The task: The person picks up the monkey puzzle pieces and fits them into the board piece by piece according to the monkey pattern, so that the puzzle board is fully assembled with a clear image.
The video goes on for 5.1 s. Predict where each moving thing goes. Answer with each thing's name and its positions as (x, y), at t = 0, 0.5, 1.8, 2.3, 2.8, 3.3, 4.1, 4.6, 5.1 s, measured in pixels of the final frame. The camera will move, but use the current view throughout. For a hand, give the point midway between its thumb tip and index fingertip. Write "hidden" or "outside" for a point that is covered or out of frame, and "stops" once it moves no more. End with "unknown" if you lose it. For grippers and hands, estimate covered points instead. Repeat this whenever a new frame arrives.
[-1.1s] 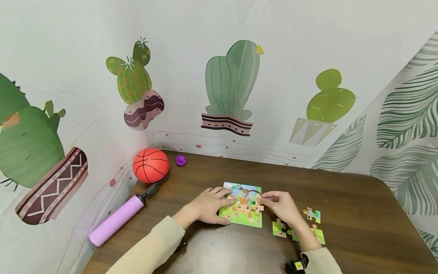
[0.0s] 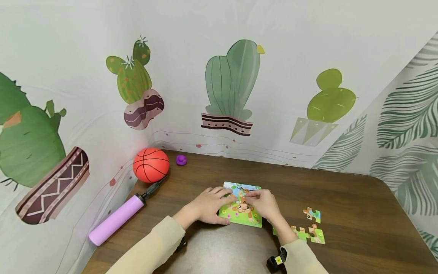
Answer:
right hand: (246, 199) (245, 201) (245, 201) (246, 200) (278, 193) (312, 202) (279, 202) (247, 209) (245, 210)

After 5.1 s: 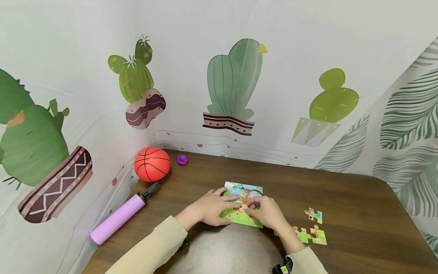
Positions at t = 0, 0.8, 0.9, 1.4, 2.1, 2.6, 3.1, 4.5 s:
right hand: (247, 210) (247, 209) (247, 209) (248, 208) (310, 204) (321, 216) stops

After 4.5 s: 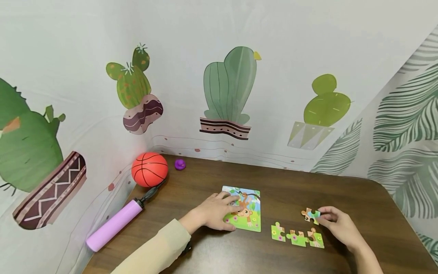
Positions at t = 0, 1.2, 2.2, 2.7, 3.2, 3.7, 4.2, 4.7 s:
blue, green and orange edge puzzle piece: (312, 215) (259, 210) (253, 209) stops
right hand: (318, 215) (267, 208) (257, 209) (258, 209) (258, 207) (258, 208) (255, 211) (255, 212)

